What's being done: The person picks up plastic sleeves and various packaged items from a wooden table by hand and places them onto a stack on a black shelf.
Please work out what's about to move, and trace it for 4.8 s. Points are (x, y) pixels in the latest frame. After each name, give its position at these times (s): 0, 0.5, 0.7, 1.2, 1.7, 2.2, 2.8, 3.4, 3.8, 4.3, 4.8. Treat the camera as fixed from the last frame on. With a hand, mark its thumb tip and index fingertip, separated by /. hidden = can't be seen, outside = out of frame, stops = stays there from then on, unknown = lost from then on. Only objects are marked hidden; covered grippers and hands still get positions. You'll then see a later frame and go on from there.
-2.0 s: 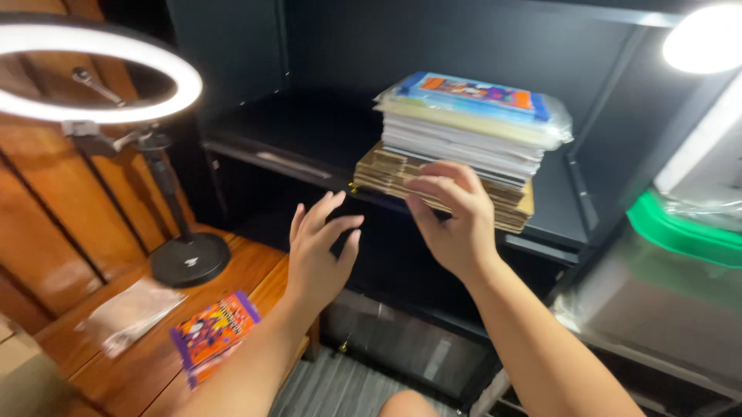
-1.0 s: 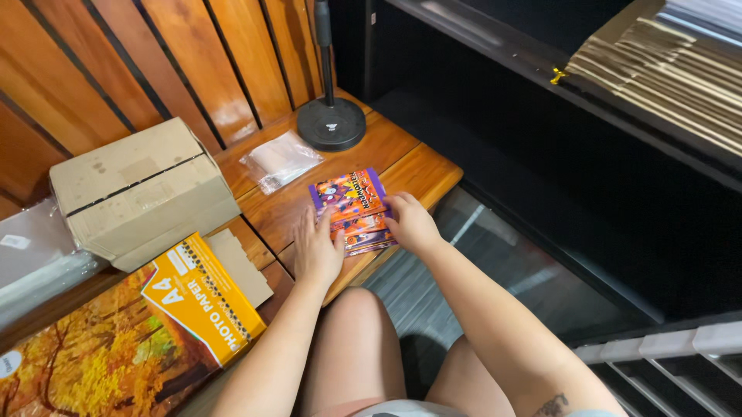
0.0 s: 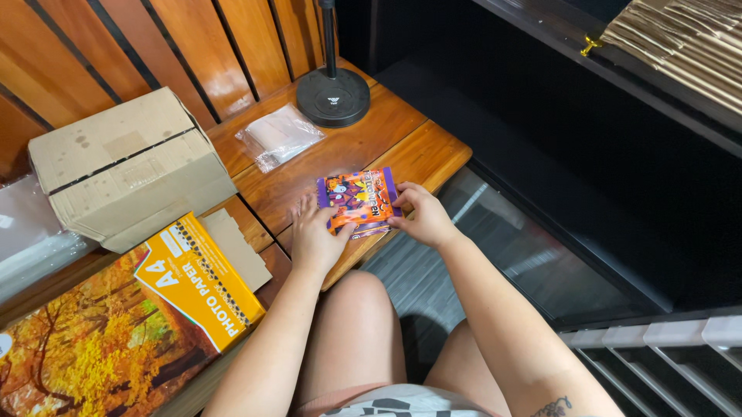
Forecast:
orange and purple Halloween packet with ghost print: (358, 197) (358, 197) (358, 199) (358, 194) (357, 192) (358, 191) (357, 191) (356, 190) (356, 189) (359, 185) (403, 121)
left hand: (354, 227)/(336, 207) (358, 230)/(336, 205) (358, 226)/(337, 205) (354, 217)/(337, 203) (352, 216)/(335, 200) (351, 217)/(336, 202) (348, 217)/(335, 201) (347, 217)/(335, 202) (346, 216)/(337, 202) (347, 208)/(340, 194) (377, 163)/(372, 146)
right hand: (389, 223)/(393, 203) (390, 224)/(392, 203) (389, 222)/(396, 208) (390, 212)/(387, 193) (391, 210)/(385, 199) (392, 209)/(385, 198) (392, 207)/(386, 194) (390, 210)/(385, 196) (391, 211)/(385, 196) (393, 200)/(389, 184) (450, 149)/(446, 131)

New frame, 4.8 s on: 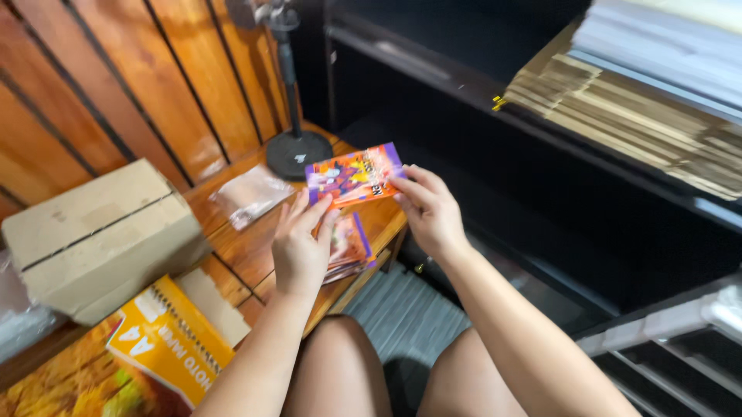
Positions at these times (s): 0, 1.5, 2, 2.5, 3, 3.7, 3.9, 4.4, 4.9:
orange and purple Halloween packet with ghost print: (355, 176) outside outside outside outside hidden hidden hidden hidden
orange and purple Halloween packet with green figure: (345, 241) (345, 241) (345, 241) (345, 241) (345, 241) (329, 243) (328, 245) stops
left hand: (337, 213)/(331, 199) outside outside (534, 28)/(542, 4) (328, 220)/(324, 208) (314, 274)/(306, 251) (320, 277)/(311, 260) (333, 283)/(312, 263) (330, 280)/(312, 261)
right hand: (398, 195)/(393, 181) outside outside (727, 60)/(739, 42) (462, 179)/(462, 169) (359, 262)/(357, 238) (361, 266)/(356, 242) stops

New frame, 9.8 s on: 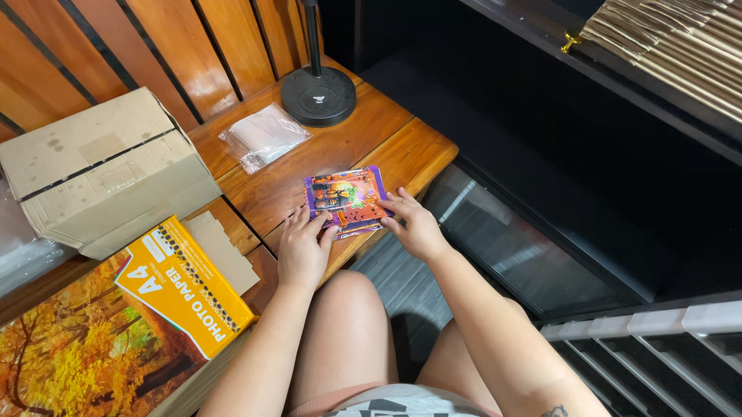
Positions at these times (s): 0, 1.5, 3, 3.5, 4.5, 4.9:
orange and purple Halloween packet with green figure: (347, 196) (522, 23) outside outside hidden hidden
orange and purple Halloween packet with ghost print: hidden (383, 210) (383, 210) (383, 210) (383, 210) (355, 199)
left hand: (337, 227)/(328, 213) (453, 90)/(455, 53) outside outside (332, 219)/(324, 200) (342, 227)/(327, 199)
right hand: (382, 220)/(379, 202) (582, 87)/(598, 49) outside outside (417, 199)/(413, 186) (378, 223)/(377, 191)

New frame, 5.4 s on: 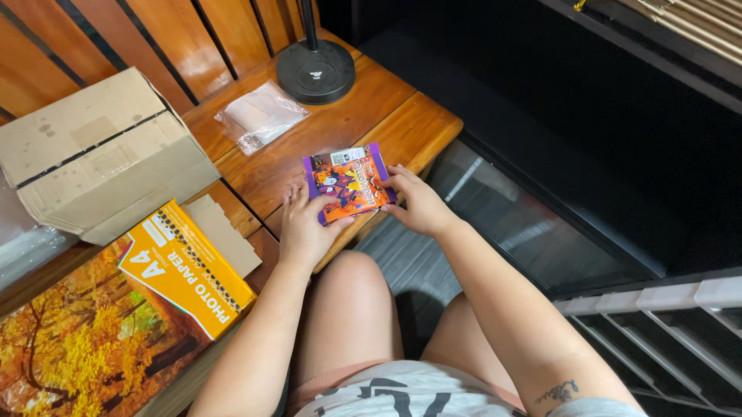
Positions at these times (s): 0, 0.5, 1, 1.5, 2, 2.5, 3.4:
left hand: (354, 221)/(335, 199) (348, 213)/(329, 192) (344, 210)/(330, 193) stops

